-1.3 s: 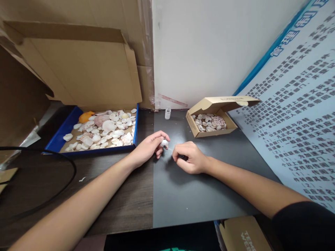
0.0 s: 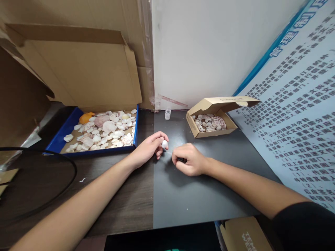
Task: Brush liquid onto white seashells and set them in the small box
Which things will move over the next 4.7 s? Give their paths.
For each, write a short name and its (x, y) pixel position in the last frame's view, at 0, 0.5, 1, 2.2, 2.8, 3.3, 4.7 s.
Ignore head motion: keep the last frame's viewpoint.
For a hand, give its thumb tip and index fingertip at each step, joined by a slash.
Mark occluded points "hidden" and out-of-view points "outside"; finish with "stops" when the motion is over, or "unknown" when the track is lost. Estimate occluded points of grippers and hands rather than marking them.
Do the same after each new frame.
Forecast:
small black-handled brush: (176, 156) (176, 149) (176, 156) (176, 153) (175, 150) (177, 156) (177, 154)

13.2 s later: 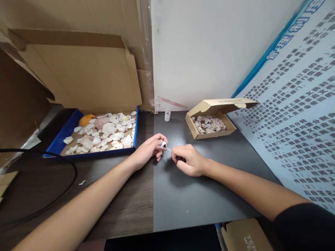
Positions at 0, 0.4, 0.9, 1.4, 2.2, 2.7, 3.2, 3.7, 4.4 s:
small black-handled brush: (175, 155) (177, 157) (177, 154) (176, 152) (172, 148) (174, 148) (176, 150) (176, 143) (174, 144)
right hand: (180, 162)/(179, 165) (179, 161)/(181, 164) (179, 159)/(180, 163) (177, 158)/(177, 162) (174, 151)/(172, 157) (175, 152)/(174, 149) (176, 152)/(176, 152) (175, 146)/(174, 145) (173, 147)/(170, 145)

